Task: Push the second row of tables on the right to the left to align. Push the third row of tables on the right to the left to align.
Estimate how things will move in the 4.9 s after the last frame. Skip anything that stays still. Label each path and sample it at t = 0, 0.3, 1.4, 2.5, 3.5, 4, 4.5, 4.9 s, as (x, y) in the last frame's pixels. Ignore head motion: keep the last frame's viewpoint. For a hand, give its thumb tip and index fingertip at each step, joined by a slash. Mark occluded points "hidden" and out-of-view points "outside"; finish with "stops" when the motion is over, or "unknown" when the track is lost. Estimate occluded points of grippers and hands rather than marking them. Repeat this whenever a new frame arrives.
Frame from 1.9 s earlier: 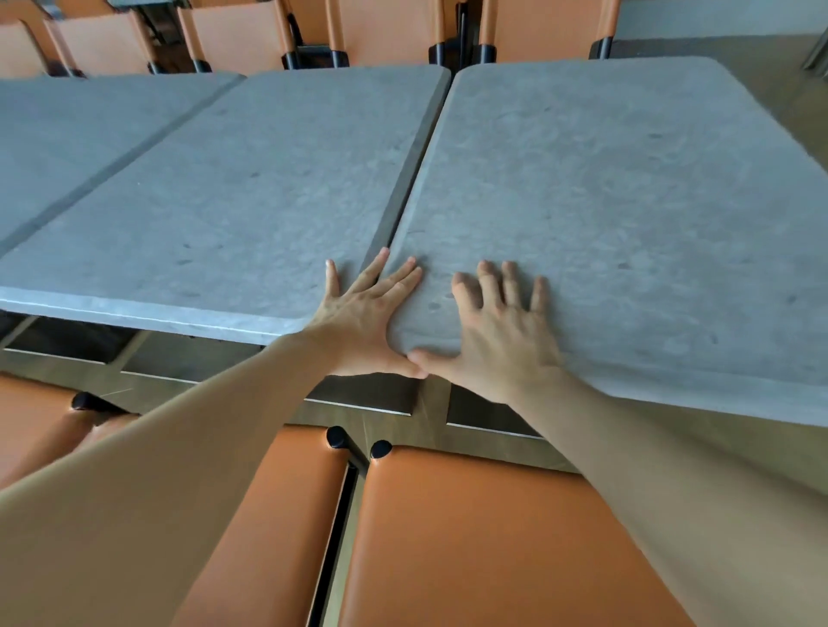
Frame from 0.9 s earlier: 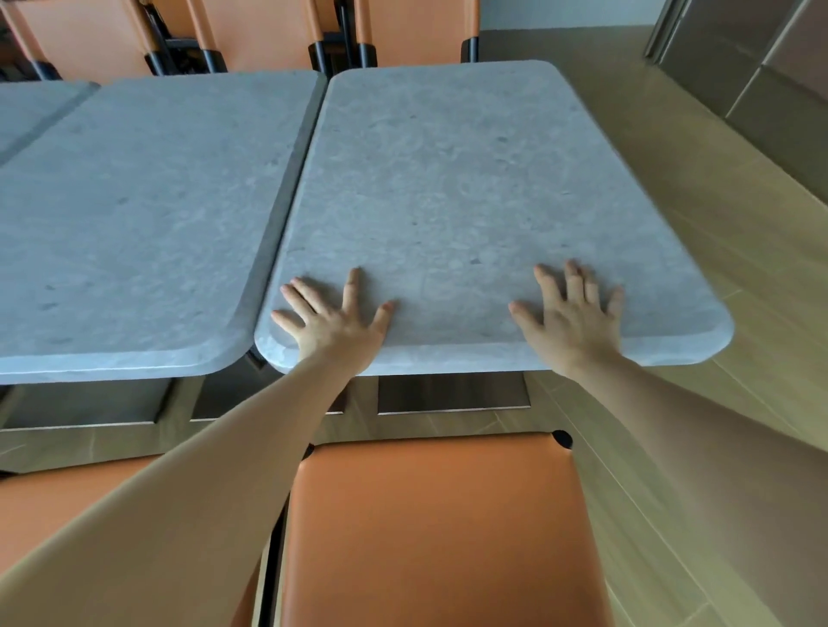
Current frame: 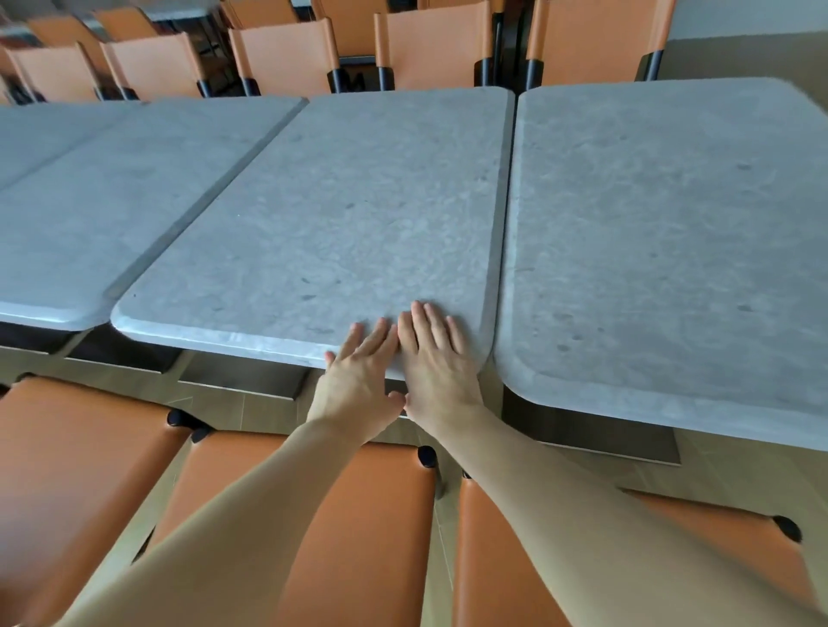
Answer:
gray stone-top table: (362, 207) (365, 202) (341, 205) (355, 208) (357, 209) (390, 204) stops
left hand: (398, 390)/(397, 314) (384, 384)/(399, 314) (270, 326)/(289, 295) (255, 310)/(267, 336) (243, 312)/(256, 325) (10, 249)/(80, 244) unknown
right hand: (396, 388)/(405, 305) (401, 388)/(406, 306) (390, 368)/(410, 303) (371, 320)/(371, 333) (349, 330)/(359, 340) (144, 252)/(153, 251) unknown

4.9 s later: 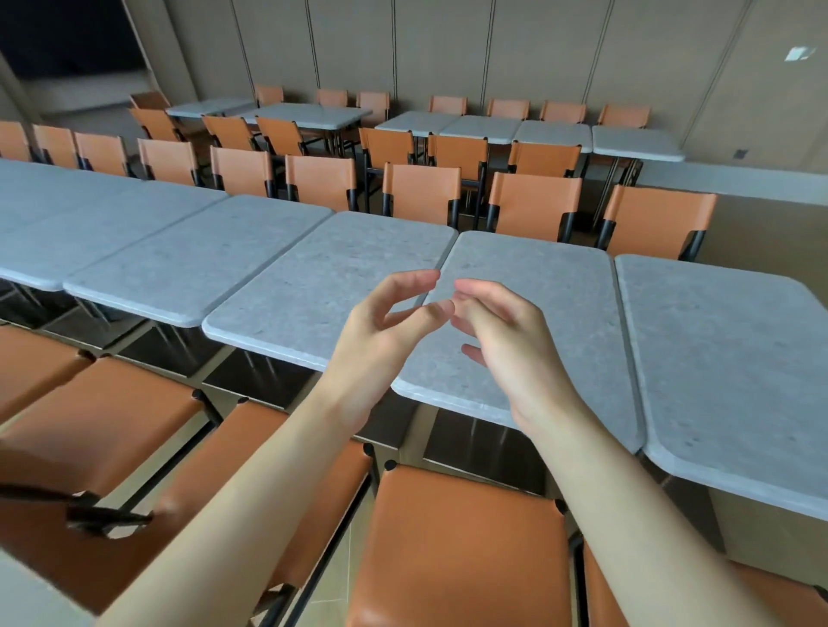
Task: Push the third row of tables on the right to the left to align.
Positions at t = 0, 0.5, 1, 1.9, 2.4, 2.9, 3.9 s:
left hand: (451, 305)/(451, 276) (173, 420)/(211, 360) (55, 438)/(126, 382) (242, 240)/(261, 237) (219, 217)/(241, 217) (155, 235)/(184, 236) (281, 333)/(285, 322)
right hand: (458, 299)/(452, 278) (249, 389)/(244, 361) (253, 362)/(230, 354) (309, 246)/(299, 238) (279, 223)/(274, 220) (202, 236)/(204, 233) (284, 318)/(302, 314)

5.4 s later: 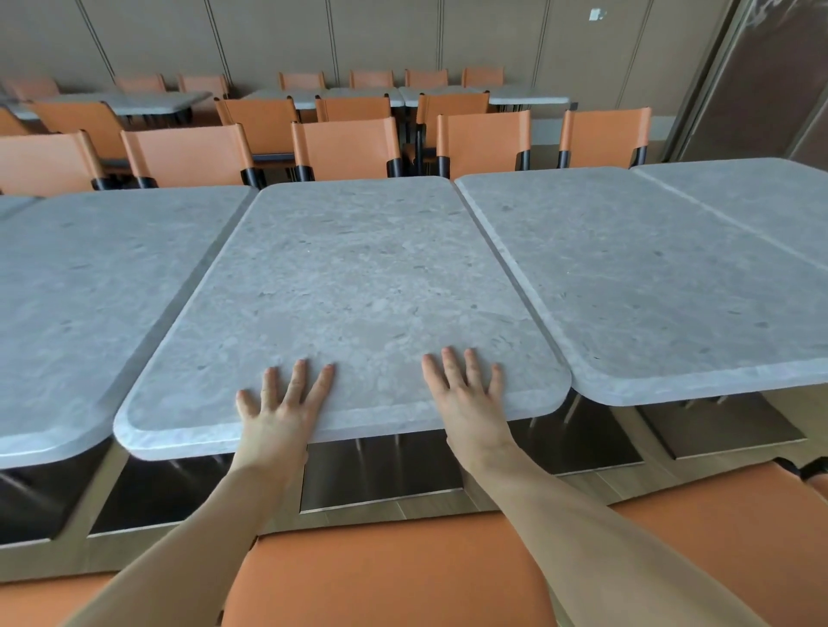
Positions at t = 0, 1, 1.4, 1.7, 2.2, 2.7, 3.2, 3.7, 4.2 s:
gray stone-top table: (356, 291) (373, 279) stops
left hand: (293, 433)/(325, 356) (214, 399)/(189, 302) unknown
right hand: (463, 420)/(431, 347) (309, 321)/(310, 248) unknown

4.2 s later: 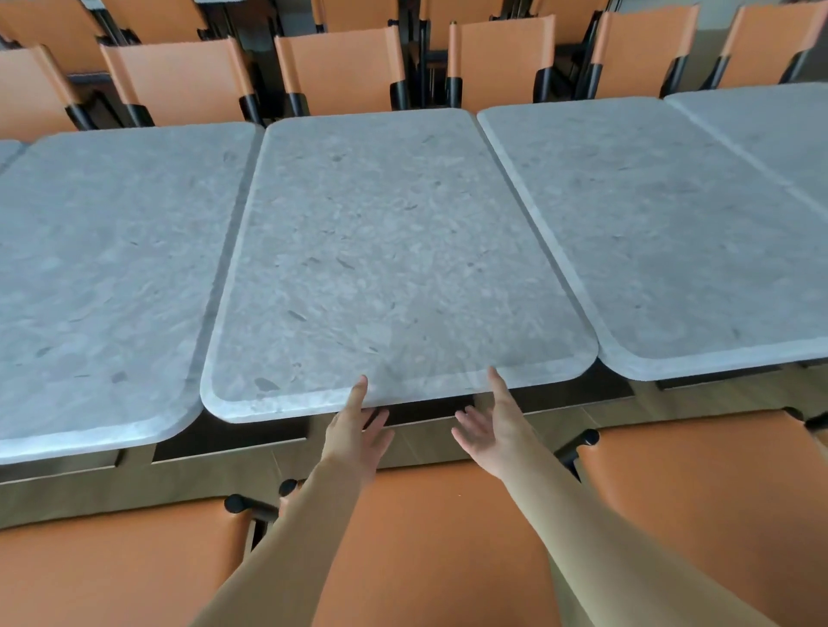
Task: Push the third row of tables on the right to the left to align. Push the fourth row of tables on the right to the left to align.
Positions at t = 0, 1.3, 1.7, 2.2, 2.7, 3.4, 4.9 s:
gray stone-top table: (388, 252) (382, 270) (379, 266) (373, 268) (386, 272) (383, 272) (389, 247)
left hand: (364, 380)/(374, 400) (330, 379)/(335, 380) (328, 397)/(351, 408) (470, 421)/(467, 350) (477, 415)/(465, 337) (472, 411)/(470, 340) unknown
right hand: (478, 371)/(474, 394) (478, 369)/(478, 375) (485, 366)/(476, 381) (587, 370)/(583, 357) (599, 346)/(593, 333) (601, 350)/(592, 331) unknown

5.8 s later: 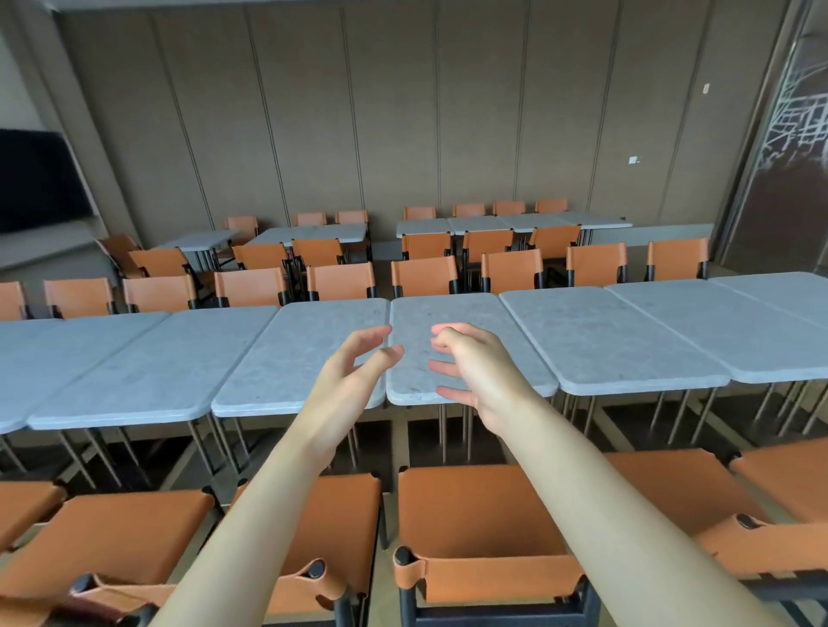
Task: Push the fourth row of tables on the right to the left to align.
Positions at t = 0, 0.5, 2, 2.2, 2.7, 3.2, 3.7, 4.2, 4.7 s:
left hand: (398, 342)/(397, 323) (265, 358)/(285, 333) (184, 337)/(210, 325) (204, 329)/(222, 323) (227, 366)/(234, 363) (257, 390)/(259, 385) (288, 399)/(296, 379) (307, 382)/(314, 371) (306, 385)/(313, 372)
right hand: (439, 337)/(428, 329) (333, 365)/(329, 357) (254, 334)/(250, 325) (257, 351)/(258, 346) (254, 368)/(256, 368) (286, 391)/(293, 390) (320, 396)/(328, 393) (337, 388)/(346, 382) (343, 383)/(355, 374)

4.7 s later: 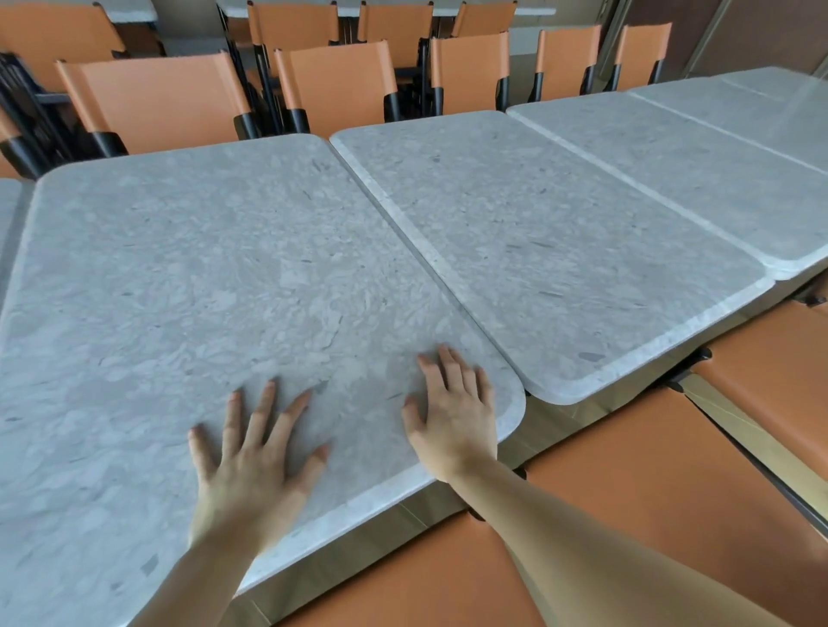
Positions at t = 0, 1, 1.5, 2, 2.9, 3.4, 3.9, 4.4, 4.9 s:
gray stone-top table: (543, 230) (568, 242) (579, 256) (566, 249) (549, 251) stops
gray stone-top table: (220, 330) (220, 330) (220, 330) (220, 330) (220, 330) (220, 330) (255, 348) (251, 351) (248, 360)
left hand: (319, 448)/(298, 385) (321, 449)/(302, 389) (267, 480)/(236, 428) (239, 508)/(233, 445) (241, 507)/(235, 439) (209, 510)/(196, 460) (139, 626)/(175, 609) (169, 554)/(197, 537) (172, 559)/(196, 550)
right hand: (413, 394)/(423, 352) (560, 358)/(504, 394) (436, 453)/(464, 402) (589, 381)/(616, 374) (548, 383)/(594, 394) (538, 384)/(572, 380) (491, 390)/(469, 398) (475, 406)/(470, 403) (479, 411)/(477, 409)

